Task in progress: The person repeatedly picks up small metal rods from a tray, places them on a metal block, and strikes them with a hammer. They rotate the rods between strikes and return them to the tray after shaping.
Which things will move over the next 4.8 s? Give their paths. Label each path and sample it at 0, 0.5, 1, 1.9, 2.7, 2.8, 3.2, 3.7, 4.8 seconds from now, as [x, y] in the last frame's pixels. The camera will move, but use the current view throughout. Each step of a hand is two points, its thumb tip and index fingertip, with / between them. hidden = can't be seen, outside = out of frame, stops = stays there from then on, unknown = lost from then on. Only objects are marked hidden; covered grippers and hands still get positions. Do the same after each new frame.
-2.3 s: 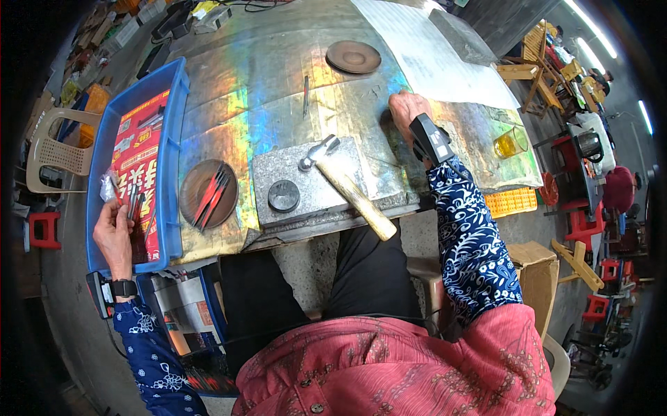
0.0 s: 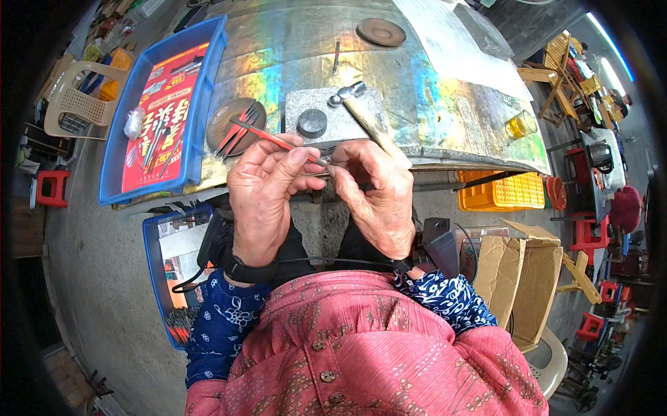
ball-peen hammer with wooden handle: [366, 123] [366, 123] [361, 119] [364, 119] [461, 38] [360, 67] [478, 25] [386, 80] [371, 118]
red-sleeved metal rod: [275, 140] [274, 137] [270, 100] [306, 107] [316, 106] [315, 107] [316, 106] [314, 104] [238, 124]
left hand: [297, 150]/[297, 138] [292, 145]/[294, 135] [289, 110]/[289, 104] [309, 116]/[308, 109] [315, 118]/[312, 107] [315, 117]/[311, 106] [314, 118]/[311, 105] [310, 114]/[309, 107] [231, 145]/[233, 144]
right hand: [337, 169]/[341, 157] [327, 163]/[332, 158] [375, 139]/[380, 127] [382, 146]/[386, 120] [439, 121]/[454, 69] [415, 123]/[421, 73] [449, 114]/[451, 76] [416, 127]/[418, 100] [388, 153]/[389, 120]

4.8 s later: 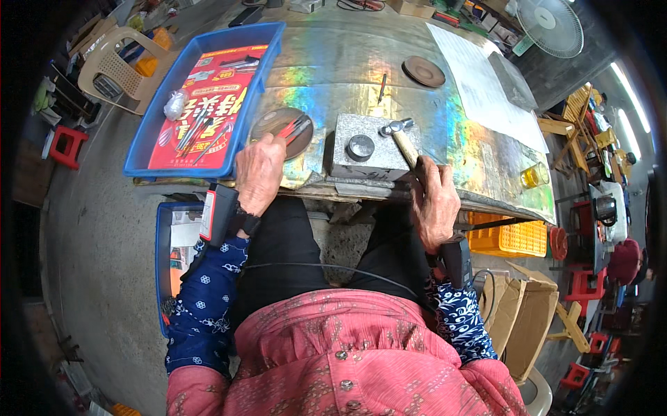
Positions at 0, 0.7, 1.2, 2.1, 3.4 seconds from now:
red-sleeved metal rod: hidden hidden hidden [201, 127] [221, 103]
left hand: [274, 151]/[276, 149] [208, 130]/[205, 125] [201, 151]/[198, 145] [197, 134]/[194, 128] [227, 116]/[230, 108]
right hand: [417, 187]/[424, 157] [416, 183]/[424, 157] [437, 157]/[442, 150] [437, 113]/[440, 110] [455, 142]/[455, 139]

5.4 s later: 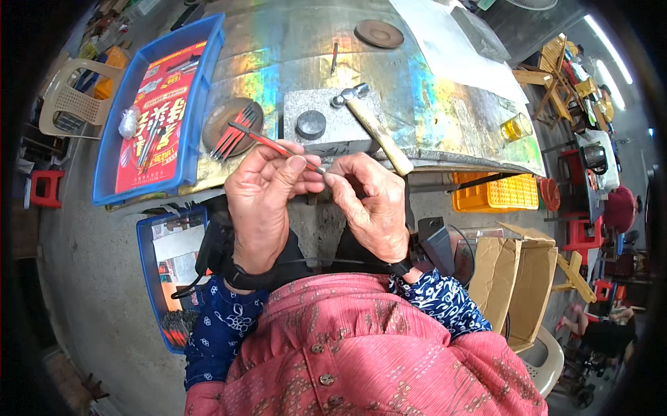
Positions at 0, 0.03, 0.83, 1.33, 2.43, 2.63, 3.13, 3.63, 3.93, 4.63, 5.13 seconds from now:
ball-peen hammer with wooden handle: [372, 127] [372, 127] [366, 121] [366, 121] [436, 42] [359, 81] [357, 81] [383, 103] [386, 115] [371, 121] [369, 121]
red-sleeved metal rod: [275, 148] [275, 147] [283, 98] [288, 98] [315, 107] [313, 109] [313, 110] [300, 94] [243, 101] [235, 123] hidden
left hand: [295, 158]/[297, 146] [295, 156]/[297, 145] [298, 111]/[298, 103] [299, 109]/[300, 103] [314, 119]/[312, 106] [313, 117]/[312, 106] [312, 119]/[311, 108] [302, 108]/[303, 101] [258, 115]/[256, 102] [227, 144]/[227, 143] [175, 123]/[179, 119]
right hand: [330, 181]/[335, 174] [330, 180]/[335, 173] [382, 151]/[389, 126] [378, 152]/[388, 125] [453, 125]/[465, 84] [401, 133]/[401, 98] [396, 134]/[394, 105] [411, 139]/[412, 116] [407, 142]/[410, 119] [387, 154]/[391, 123] [388, 150]/[391, 123]

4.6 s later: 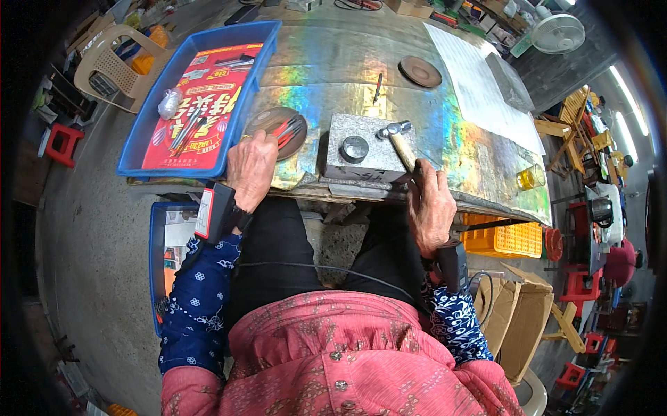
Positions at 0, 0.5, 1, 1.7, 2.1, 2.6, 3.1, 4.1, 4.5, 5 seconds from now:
red-sleeved metal rod: hidden hidden hidden hidden [181, 110] [239, 105] [277, 119] [323, 134] [332, 154] [329, 157]
left hand: [267, 148]/[267, 147] [223, 117]/[227, 114] [184, 140]/[180, 134] [184, 145]/[180, 139] [183, 117]/[184, 115] [244, 117]/[248, 110] [282, 127]/[287, 120] [331, 140]/[332, 133] [339, 160]/[344, 152] [335, 163]/[341, 153]
right hand: [414, 187]/[423, 159] [415, 183]/[422, 159] [415, 179]/[425, 158] [434, 135]/[437, 132] [430, 112]/[429, 104] [421, 107]/[426, 111] [429, 116]/[434, 112] [412, 169]/[414, 166] [378, 188]/[377, 180] [373, 189]/[375, 186]

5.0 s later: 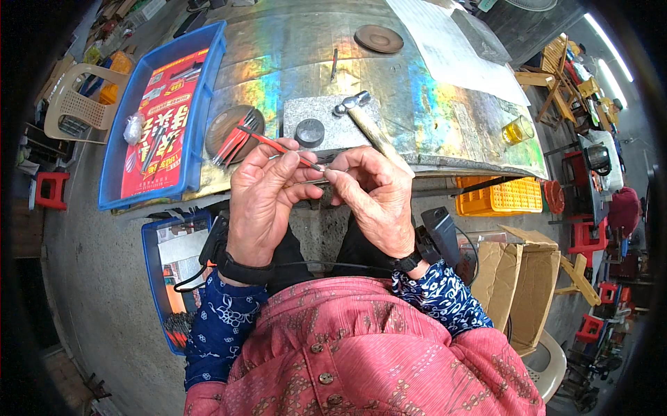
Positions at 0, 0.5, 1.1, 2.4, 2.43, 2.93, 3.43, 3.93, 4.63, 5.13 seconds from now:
ball-peen hammer with wooden handle: [371, 131] [371, 131] [367, 126] [367, 128] [367, 128] [387, 112] [372, 84] [370, 81] [389, 102] [380, 123]
red-sleeved metal rod: [279, 148] [279, 149] [264, 115] [286, 109] [287, 109] [309, 119] [313, 118] [313, 117] [303, 109] [237, 117]
left hand: [287, 153]/[293, 141] [290, 156]/[295, 144] [279, 122]/[281, 113] [301, 121]/[300, 115] [301, 121]/[301, 116] [308, 128]/[308, 118] [311, 127]/[309, 116] [311, 128]/[310, 118] [303, 121]/[304, 112] [249, 118]/[255, 113]
right hand: [332, 172]/[333, 169] [329, 171]/[333, 170] [371, 148]/[373, 137] [379, 157]/[386, 130] [379, 157]/[386, 130] [399, 140]/[404, 120] [420, 141]/[424, 98] [425, 131]/[426, 92] [413, 140]/[417, 116] [397, 152]/[398, 124]

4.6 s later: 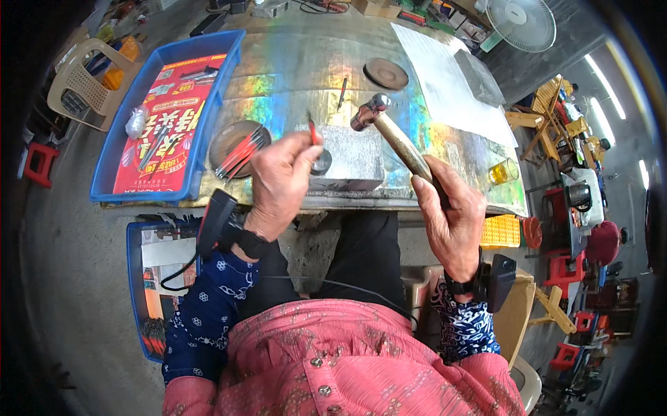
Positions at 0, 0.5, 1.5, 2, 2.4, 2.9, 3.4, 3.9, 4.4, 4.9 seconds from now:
ball-peen hammer with wooden handle: [400, 144] [382, 159] [371, 157] stops
red-sleeved metal rod: [315, 136] [252, 133] hidden hidden hidden hidden hidden hidden hidden hidden
red-sleeved metal rod: hidden hidden hidden hidden hidden [160, 125] [195, 128] [212, 133] [233, 133] [280, 150]
left hand: [314, 148]/[315, 139] [265, 137]/[269, 133] [224, 157]/[228, 150] [155, 160]/[153, 154] [151, 164]/[149, 161] [162, 138]/[165, 133] [199, 138]/[202, 131] [217, 143]/[220, 136] [241, 145]/[245, 137] [289, 161]/[295, 152]
right hand: [417, 180]/[422, 159] [394, 187]/[400, 161] [380, 190]/[388, 160] [384, 180]/[393, 159] [400, 134]/[404, 130] [407, 114]/[408, 107] [402, 105]/[406, 106] [406, 112]/[411, 111] [417, 131]/[417, 127] [389, 173]/[389, 170]

